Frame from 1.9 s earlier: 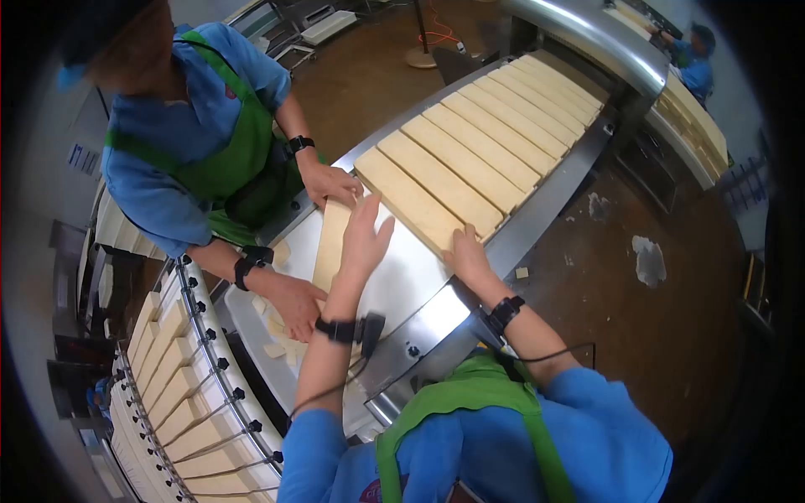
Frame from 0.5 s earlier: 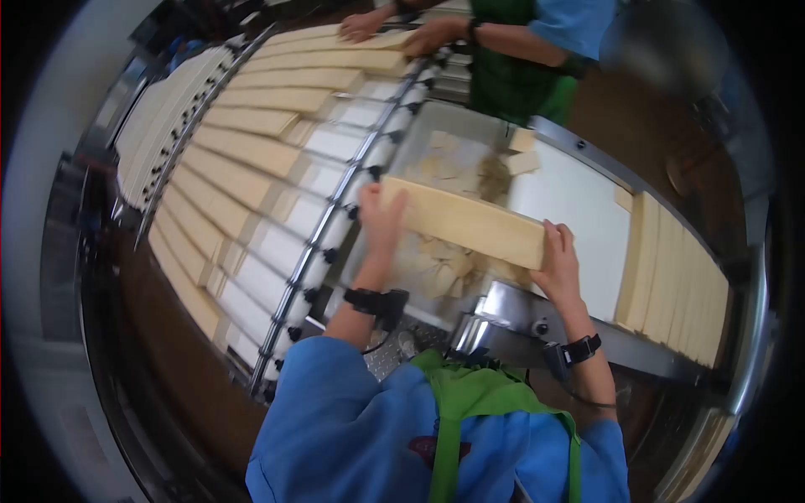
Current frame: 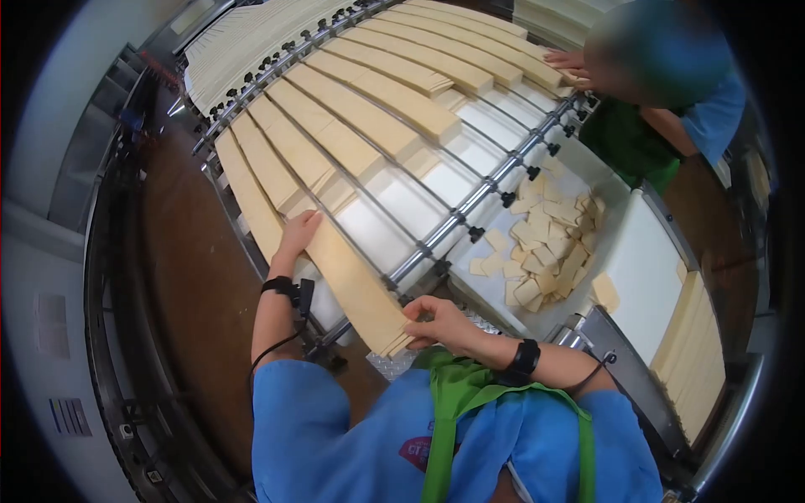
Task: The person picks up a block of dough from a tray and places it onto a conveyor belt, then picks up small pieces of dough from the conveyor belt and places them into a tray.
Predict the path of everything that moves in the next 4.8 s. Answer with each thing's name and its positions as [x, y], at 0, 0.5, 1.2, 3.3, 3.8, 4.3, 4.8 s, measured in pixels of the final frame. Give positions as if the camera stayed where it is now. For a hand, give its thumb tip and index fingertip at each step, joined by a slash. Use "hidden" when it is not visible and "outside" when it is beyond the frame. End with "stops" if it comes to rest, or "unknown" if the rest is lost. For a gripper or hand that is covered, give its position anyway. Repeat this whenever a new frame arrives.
long pale dough block: [355, 284] [318, 256] [318, 249] hidden hidden hidden hidden
small stack of dough offcuts: hidden [369, 311] [443, 294] hidden hidden hidden hidden
left hand: [317, 213]/[317, 219] [286, 214]/[277, 209] [370, 305]/[325, 270] unknown
right hand: [408, 329]/[403, 316] [378, 297]/[375, 278] [457, 290]/[442, 262] unknown

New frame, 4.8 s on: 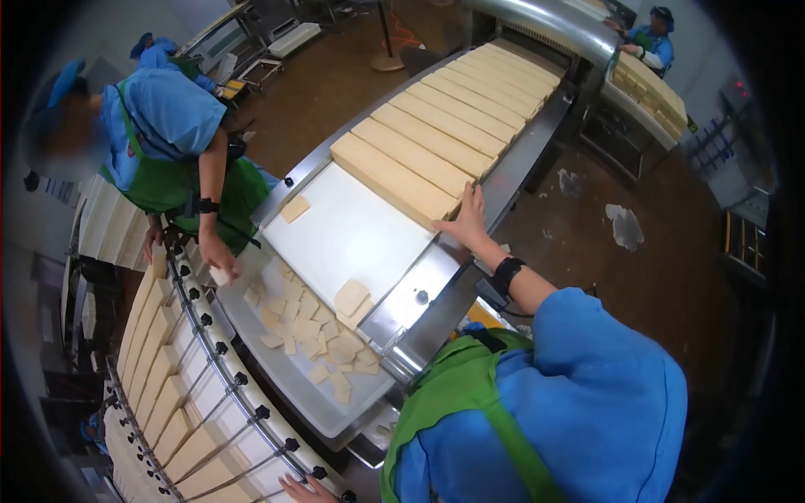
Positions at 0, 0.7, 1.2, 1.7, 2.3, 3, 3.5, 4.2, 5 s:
long pale dough block: [394, 180] [392, 175] [350, 222] [279, 399] [302, 502] outside outside stops
long pale dough block: [431, 140] [431, 140] [431, 140] [431, 140] [431, 140] [431, 140] [431, 140] [431, 140] [395, 179]
small stack of dough offcuts: hidden hidden hidden hidden outside [309, 491] hidden hidden hidden
left hand: [305, 472]/[283, 472] [352, 157]/[341, 144] [302, 224]/[284, 220] [234, 431]/[232, 441] outside [315, 502]/[305, 496] [313, 491]/[308, 493] [310, 484]/[291, 484] [355, 153]/[346, 143]
right hand: [439, 221]/[470, 184] [431, 229]/[443, 196] [419, 242]/[414, 210] [339, 366]/[302, 338] [322, 502]/[303, 495] [314, 484]/[292, 482] [336, 355]/[324, 344] [440, 217]/[455, 193] [432, 219]/[446, 194]

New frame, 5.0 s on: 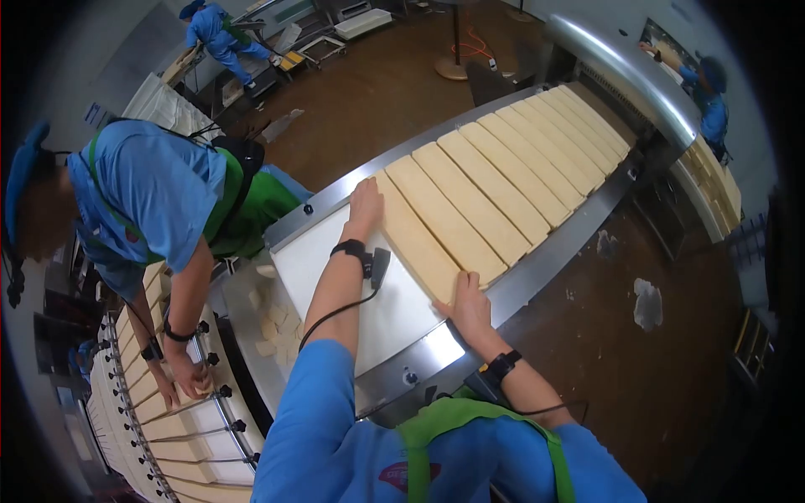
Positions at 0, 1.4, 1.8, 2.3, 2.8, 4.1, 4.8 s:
long pale dough block: [415, 241] [238, 477] [213, 482] stops
long pale dough block: [445, 219] [445, 219] [445, 219] [445, 219] [408, 236] [298, 354] [217, 450]
left hand: [379, 196]/[374, 181] [211, 468]/[206, 467] [246, 477]/[239, 471] [249, 477]/[241, 473] [271, 417]/[259, 403] [244, 374]/[234, 377] [194, 447]/[188, 448]
right hand: [439, 304]/[462, 282] [243, 479]/[229, 466] [247, 473]/[233, 460] [367, 354]/[371, 331] [435, 303]/[460, 283] [348, 355]/[334, 318] [229, 458]/[206, 437]

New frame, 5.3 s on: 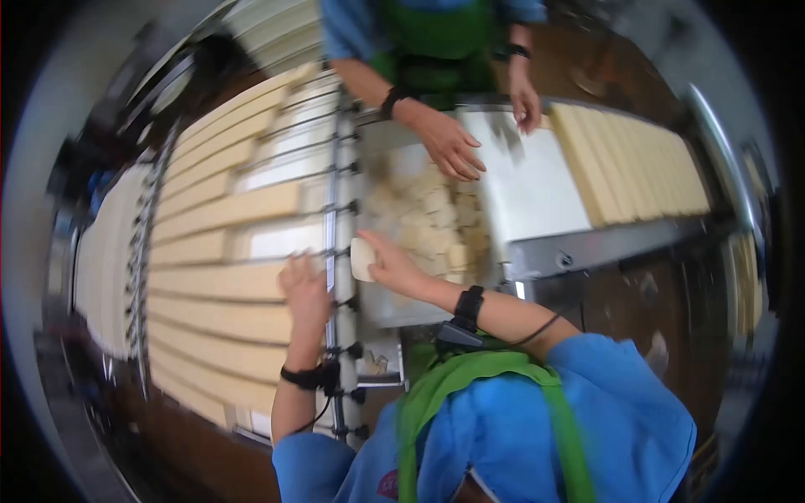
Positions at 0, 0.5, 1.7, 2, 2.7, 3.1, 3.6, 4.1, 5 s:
long pale dough block: [270, 280] [252, 286] hidden hidden [265, 281] [265, 281] [265, 281] hidden hidden
long pale dough block: [604, 163] [604, 163] [585, 165] [587, 165] [466, 190] [317, 231] [276, 240] [249, 242] [257, 235]
long pale dough block: hidden [621, 165] [621, 165] [621, 165] [621, 165] [621, 165] [621, 165] [621, 165] [597, 168]
small stack of dough offcuts: hidden hidden hidden hidden hidden [377, 215] [325, 231] hidden hidden
left hand: [324, 284]/[325, 274] [322, 276]/[314, 273] [571, 126]/[569, 114] [570, 124]/[565, 112] [404, 180]/[385, 182] [251, 230]/[249, 237] [246, 231]/[238, 231] [314, 242]/[311, 212] [584, 124]/[583, 113]
right hand: [368, 267]/[364, 231] [555, 244]/[550, 232] [603, 213]/[621, 205] [603, 215]/[620, 203] [528, 210]/[533, 169] [373, 201]/[370, 172] [329, 225]/[321, 204] [477, 217]/[478, 197] [612, 210]/[628, 205]

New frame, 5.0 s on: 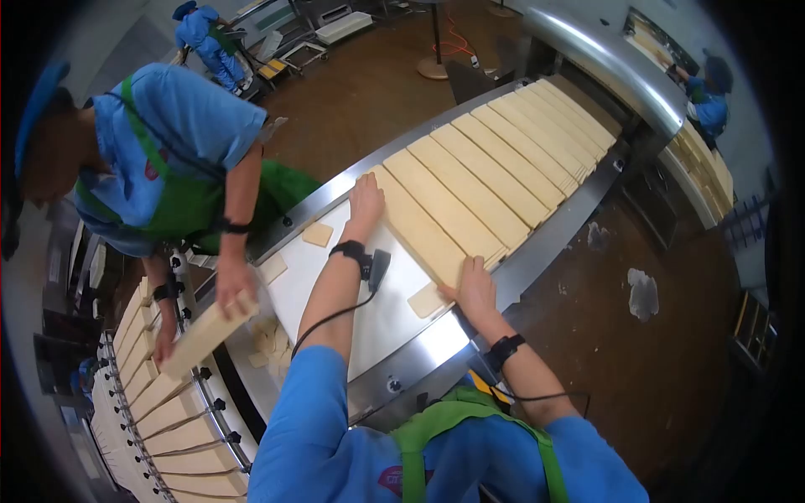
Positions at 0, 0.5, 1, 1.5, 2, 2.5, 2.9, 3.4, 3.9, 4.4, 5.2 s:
long pale dough block: [420, 230] [385, 259] [261, 390] outside outside outside outside hidden hidden hidden hidden
long pale dough block: [469, 192] [469, 192] [469, 192] [469, 192] [469, 192] [469, 192] [469, 192] [469, 192] [469, 192] [423, 230] [359, 289]
small stack of dough offcuts: hidden hidden hidden hidden outside outside [279, 463] hidden hidden hidden hidden
left hand: [378, 191]/[373, 176] [333, 249]/[317, 236] [223, 412]/[213, 416] outside outside outside outside/[215, 500] [278, 460]/[265, 443] [353, 356]/[346, 331] [387, 186]/[379, 172] [299, 319]/[278, 318]
right hand: [444, 288]/[467, 267] [441, 300]/[449, 264] [309, 379]/[276, 352] outside outside outside [283, 459]/[269, 445] [459, 321]/[462, 308] [450, 279]/[474, 260] [450, 280]/[469, 261] [398, 299]/[379, 257]

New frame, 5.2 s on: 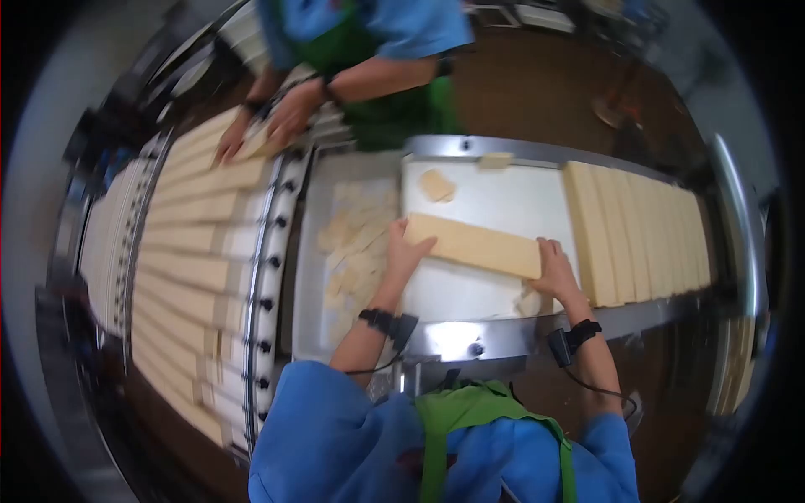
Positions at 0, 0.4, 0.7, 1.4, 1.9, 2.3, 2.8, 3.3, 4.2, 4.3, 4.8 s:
long pale dough block: [475, 246] [246, 359] [235, 424] [208, 427] [206, 420] [206, 421] [206, 417] [208, 418] [206, 416] [206, 416] hidden
small stack of dough offcuts: hidden hidden hidden [249, 446] [257, 449] [304, 367] hidden hidden hidden hidden hidden
left hand: [432, 238]/[407, 223] [188, 343]/[190, 341] [200, 389]/[206, 389] [196, 419]/[187, 415] [260, 439]/[220, 438] [257, 440]/[221, 429] [257, 439]/[223, 426] [256, 436]/[222, 425] stops
right hand: [529, 280]/[540, 237] [318, 370]/[309, 334] [262, 437]/[263, 427] [244, 436]/[242, 424] [256, 439]/[231, 421] [312, 364]/[294, 344] [377, 357]/[371, 348] stops

